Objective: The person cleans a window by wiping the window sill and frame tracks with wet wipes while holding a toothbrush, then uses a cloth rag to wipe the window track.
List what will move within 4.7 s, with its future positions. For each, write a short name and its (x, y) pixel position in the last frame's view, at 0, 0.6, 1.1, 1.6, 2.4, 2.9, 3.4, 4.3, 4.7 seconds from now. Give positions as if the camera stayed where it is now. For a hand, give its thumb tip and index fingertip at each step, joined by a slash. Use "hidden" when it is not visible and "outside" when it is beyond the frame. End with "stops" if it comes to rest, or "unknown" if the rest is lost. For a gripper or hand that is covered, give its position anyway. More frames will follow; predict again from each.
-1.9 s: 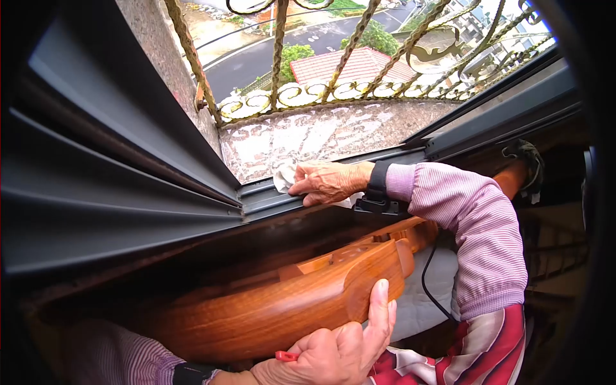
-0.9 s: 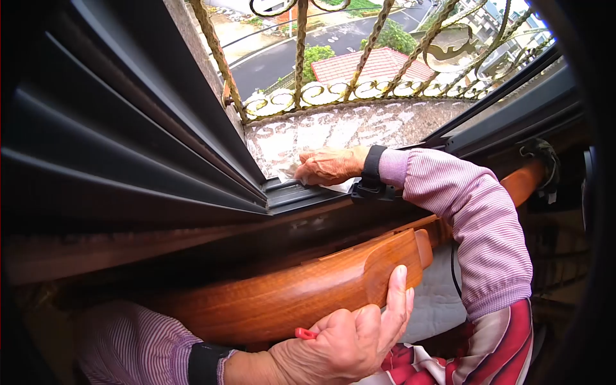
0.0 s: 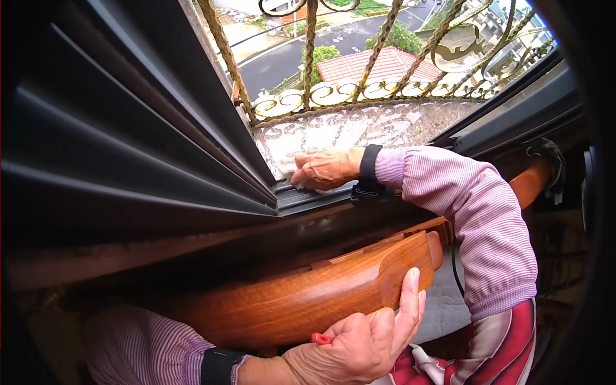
white wet wipe: (287, 172) (287, 187) (394, 158) (433, 111) (416, 146) (391, 156) (374, 160) (362, 153) (345, 151)
right hand: (306, 187)/(302, 186) (313, 199)/(302, 199) (401, 154)/(395, 147) (437, 123)/(436, 109) (420, 151)/(420, 149) (390, 160)/(393, 162) (372, 160)/(374, 156) (361, 148)/(360, 148) (354, 157)/(348, 149)

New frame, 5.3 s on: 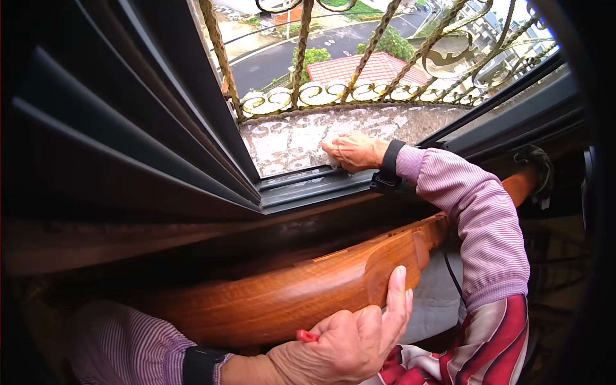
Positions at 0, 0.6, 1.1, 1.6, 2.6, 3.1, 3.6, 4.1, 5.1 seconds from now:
white wet wipe: (327, 157) (361, 117) (345, 162) (376, 141) (372, 170) (334, 178) (406, 137) (389, 156) (394, 150)
left hand: (380, 317)/(399, 287) (377, 319)/(399, 288) (375, 327)/(398, 294) (376, 320)/(399, 289) (374, 327)/(396, 294) (375, 334)/(399, 296) (372, 329)/(396, 299) (378, 324)/(403, 291) (375, 331)/(400, 296)
right hand: (340, 160)/(331, 147) (366, 121)/(357, 109) (351, 156)/(334, 147) (376, 128)/(374, 124) (374, 185)/(377, 179) (350, 183)/(341, 183) (411, 142)/(411, 138) (389, 165)/(392, 163) (395, 151)/(396, 148)

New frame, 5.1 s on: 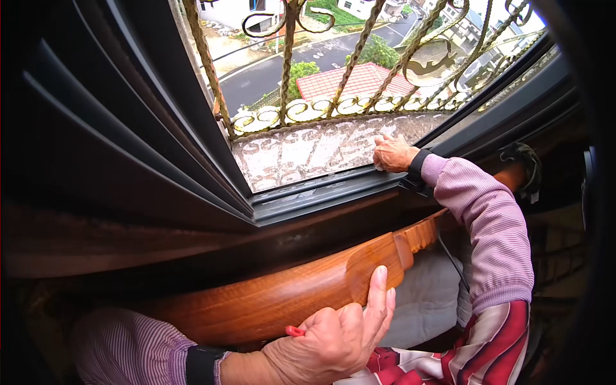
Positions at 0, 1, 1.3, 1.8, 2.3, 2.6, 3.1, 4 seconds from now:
white wet wipe: (379, 160) (346, 155) (306, 182) (271, 189) (255, 192) (268, 198) (289, 187) (433, 178)
red toothbrush: (295, 331) (300, 332) (303, 331) (301, 331) (298, 331) (295, 330) (291, 331) (351, 355)
right hand: (380, 161)/(381, 158) (352, 169)/(349, 165) (305, 182)/(308, 177) (276, 197)/(274, 187) (262, 201)/(261, 196) (278, 201)/(276, 192) (300, 193)/(298, 185) (446, 176)/(432, 169)

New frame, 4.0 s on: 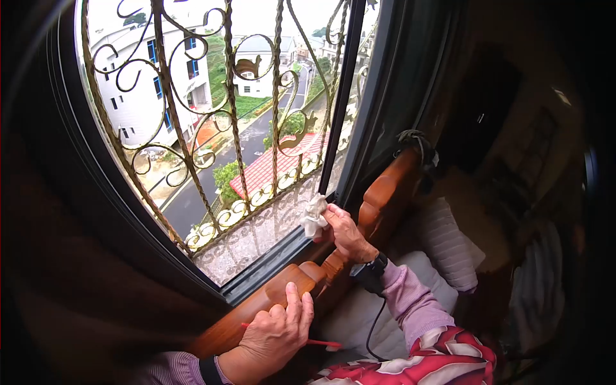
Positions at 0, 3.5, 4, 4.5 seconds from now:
white wet wipe: (314, 217) hidden hidden (296, 234)

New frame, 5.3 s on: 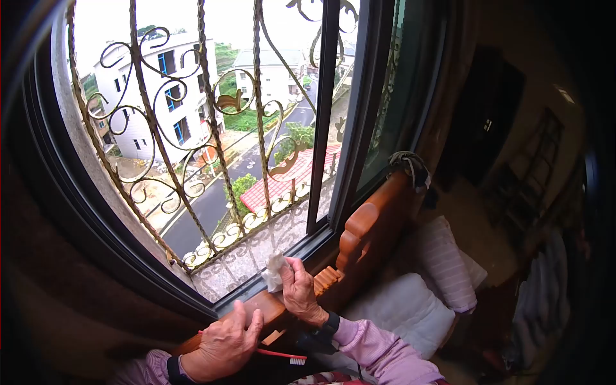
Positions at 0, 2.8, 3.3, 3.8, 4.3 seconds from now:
red toothbrush: (262, 351) hidden hidden hidden (265, 339)

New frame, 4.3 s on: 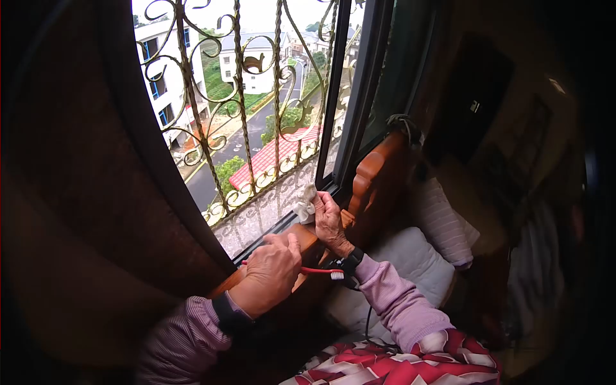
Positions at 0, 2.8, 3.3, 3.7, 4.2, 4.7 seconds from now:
white wet wipe: (306, 204) hidden (519, 358) (515, 374) outside hidden

